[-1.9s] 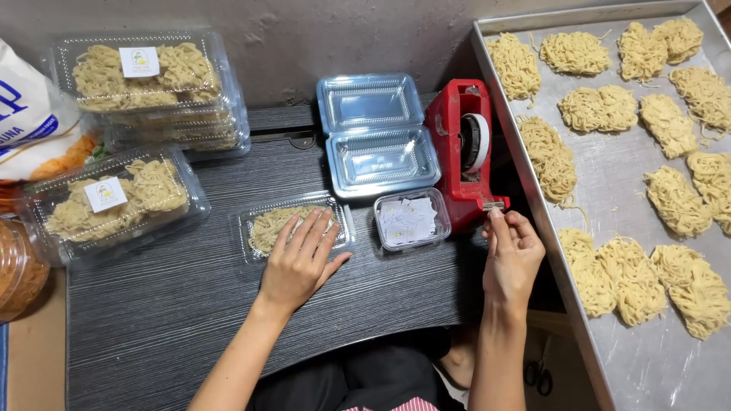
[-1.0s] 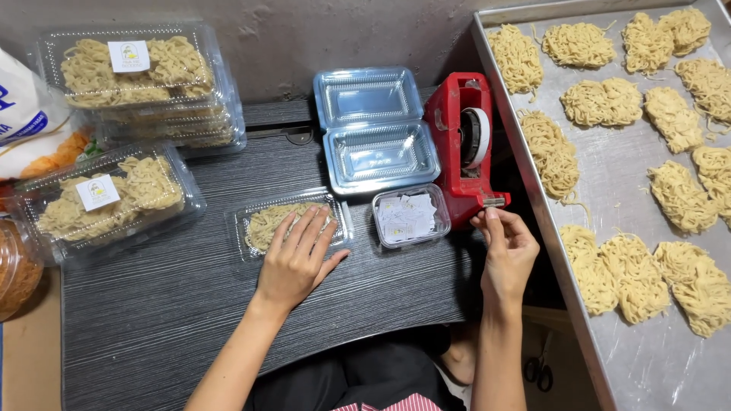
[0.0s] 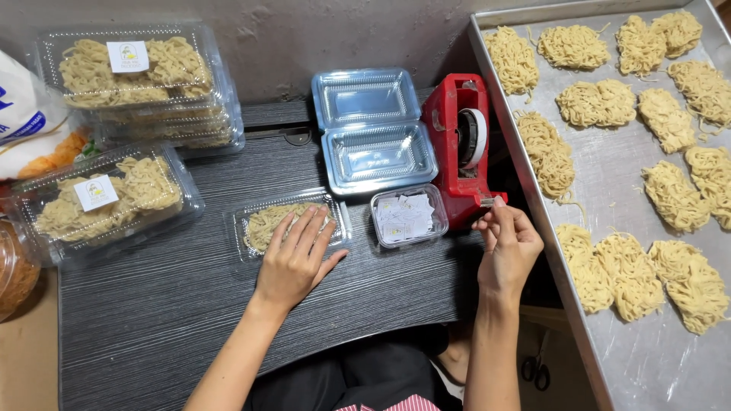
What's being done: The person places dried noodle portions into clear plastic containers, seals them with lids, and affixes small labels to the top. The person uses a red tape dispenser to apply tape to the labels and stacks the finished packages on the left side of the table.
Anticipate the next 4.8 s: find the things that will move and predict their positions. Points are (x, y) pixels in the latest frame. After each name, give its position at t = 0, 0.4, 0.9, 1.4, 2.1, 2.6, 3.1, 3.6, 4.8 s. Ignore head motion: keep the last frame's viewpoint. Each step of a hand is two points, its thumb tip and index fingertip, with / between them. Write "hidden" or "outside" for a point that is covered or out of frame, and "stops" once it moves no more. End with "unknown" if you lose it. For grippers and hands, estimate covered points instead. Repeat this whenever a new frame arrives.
small clear plastic container of noodles: (289, 226) (289, 226) (288, 226) (287, 225) (289, 225) (289, 224) (289, 224) (288, 223) (261, 235)
strip of clear tape: hidden hidden hidden hidden hidden (491, 210) (487, 209) (461, 238) (327, 264)
left hand: (348, 249)/(333, 224) (347, 248)/(332, 224) (348, 249)/(333, 224) (347, 248)/(332, 223) (347, 248)/(332, 224) (348, 248)/(333, 223) (347, 247)/(333, 223) (346, 252)/(329, 227) (319, 265)/(317, 258)
right hand: (497, 200)/(491, 208) (498, 202)/(486, 209) (493, 200)/(488, 212) (498, 198)/(494, 213) (493, 207)/(487, 219) (496, 211)/(483, 211) (486, 208)/(485, 208) (462, 241)/(455, 239) (331, 268)/(321, 268)

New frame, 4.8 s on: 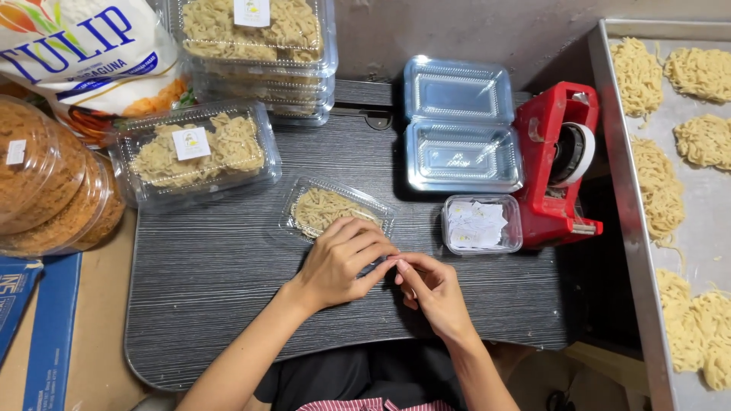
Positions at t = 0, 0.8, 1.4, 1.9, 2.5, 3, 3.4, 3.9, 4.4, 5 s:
small clear plastic container of noodles: (337, 217) (336, 222) (330, 221) (331, 212) (333, 218) (334, 215) (334, 215) (334, 216) (338, 215) (354, 230)
strip of clear tape: (395, 259) (392, 249) (406, 246) (399, 249) (396, 249) (398, 248) (396, 252) (395, 249) (393, 246) hidden
left hand: (395, 260)/(393, 252) (387, 246)/(392, 242) (372, 232)/(379, 217) (378, 244)/(385, 234) (384, 253)/(391, 246) (383, 259)/(393, 248) (386, 259)/(392, 247) (384, 259)/(392, 246) (383, 259)/(394, 236) (379, 258)/(358, 206)
right hand: (399, 264)/(388, 261) (394, 252)/(397, 236) (405, 247)/(404, 253) (401, 250)/(399, 259) (399, 248)/(396, 257) (403, 249)/(398, 256) (405, 258)/(396, 254) (402, 253)/(389, 249) (393, 248)/(388, 258) (441, 290)/(436, 294)

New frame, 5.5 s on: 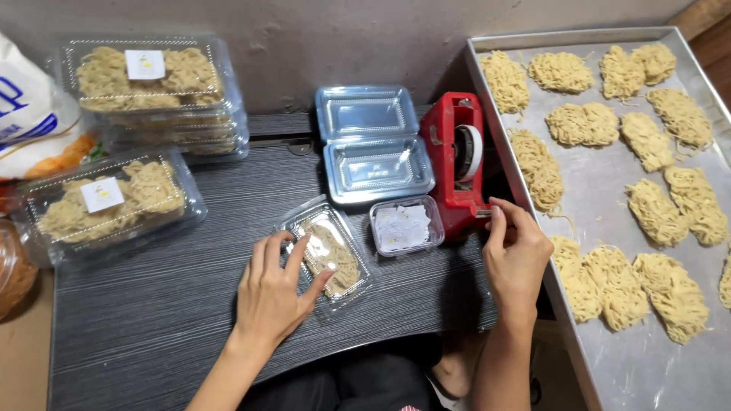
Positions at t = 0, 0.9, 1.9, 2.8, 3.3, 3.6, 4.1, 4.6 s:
left hand: (330, 272)/(306, 240) (300, 240)/(297, 222) (303, 240)/(296, 221) (302, 240)/(295, 221) (302, 238)/(295, 220) (303, 238)/(295, 220) (303, 237)/(294, 218) (313, 248)/(298, 217)
right hand: (497, 210)/(491, 202) (476, 199)/(482, 209) (494, 206)/(508, 206) (488, 219)/(512, 209) (488, 232)/(489, 226) (481, 224)/(479, 220) (481, 220)/(476, 224) (484, 230)/(479, 232)

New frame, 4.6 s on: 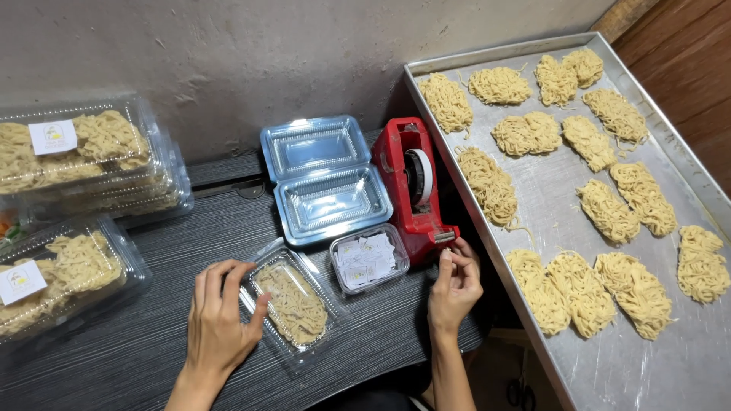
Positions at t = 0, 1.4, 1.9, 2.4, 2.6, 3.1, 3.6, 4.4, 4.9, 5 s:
small clear plastic container of noodles: (289, 304) (279, 293) (276, 293) (277, 293) (276, 293) (281, 291) (280, 291) (275, 291) stops
strip of clear tape: (445, 250) (335, 330) (334, 330) (336, 333) (338, 337) (336, 330) (332, 328) (323, 322) hidden hidden
left hand: (272, 301)/(253, 270) (311, 345)/(315, 293) stops
right hand: (448, 255)/(444, 257) (336, 331)/(332, 332) (338, 328)/(329, 330) (341, 333)/(333, 332) (341, 336)/(337, 339) (337, 330)/(336, 338) (333, 329)/(334, 336) (323, 323)/(325, 319) (349, 320)/(343, 336) (346, 321)/(335, 336)

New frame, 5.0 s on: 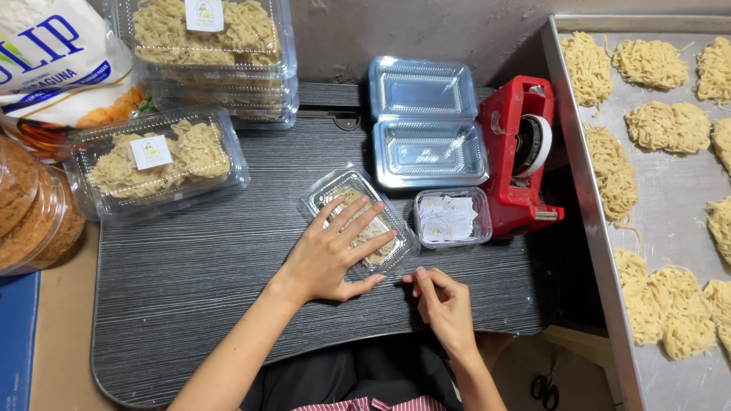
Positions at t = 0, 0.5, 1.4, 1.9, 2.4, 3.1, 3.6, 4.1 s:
small clear plastic container of noodles: (358, 224) (359, 223) (346, 225) stops
left hand: (384, 278)/(397, 233) (385, 278)/(397, 233) (353, 225)/(331, 187) (341, 209)/(328, 189) stops
right hand: (419, 271)/(402, 282) (399, 266)/(398, 279) (552, 206)/(559, 200) (542, 202)/(551, 216) (544, 198)/(550, 210) (545, 215)/(568, 213) (549, 221)/(561, 225) (543, 228)/(547, 233)

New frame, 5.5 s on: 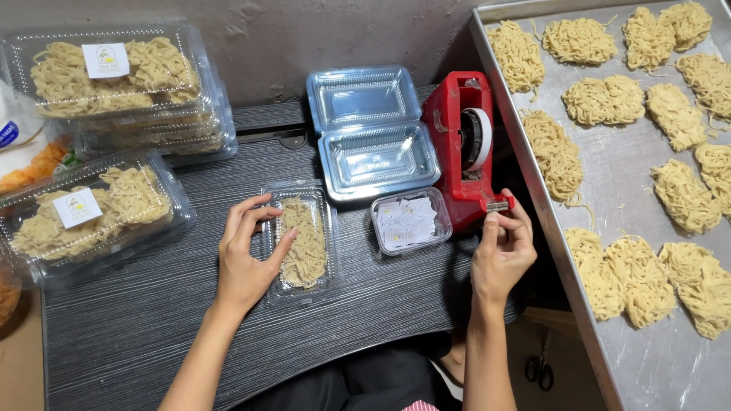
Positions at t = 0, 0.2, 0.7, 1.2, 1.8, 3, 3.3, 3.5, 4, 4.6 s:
small clear plastic container of noodles: (299, 241) (299, 241) (300, 242) (300, 242) (299, 242) (300, 240) (299, 241) (300, 241) (300, 242) (289, 265)
strip of clear tape: hidden hidden hidden hidden hidden hidden hidden (492, 217) (492, 219) (360, 303)
left hand: (293, 231)/(279, 215) (293, 231)/(278, 216) (294, 231)/(278, 217) (293, 231)/(279, 217) (293, 231)/(279, 217) (294, 230)/(278, 215) (293, 230)/(277, 215) (293, 229)/(278, 214) (294, 231)/(278, 214) (291, 255)/(290, 217)
right hand: (489, 215)/(487, 214) (490, 216)/(487, 214) (494, 212)/(488, 212) (503, 205)/(496, 208) (493, 218)/(488, 221) (503, 224)/(494, 228) (497, 224)/(488, 229) (490, 218)/(484, 223) (492, 216)/(492, 221) (366, 299)/(365, 307)

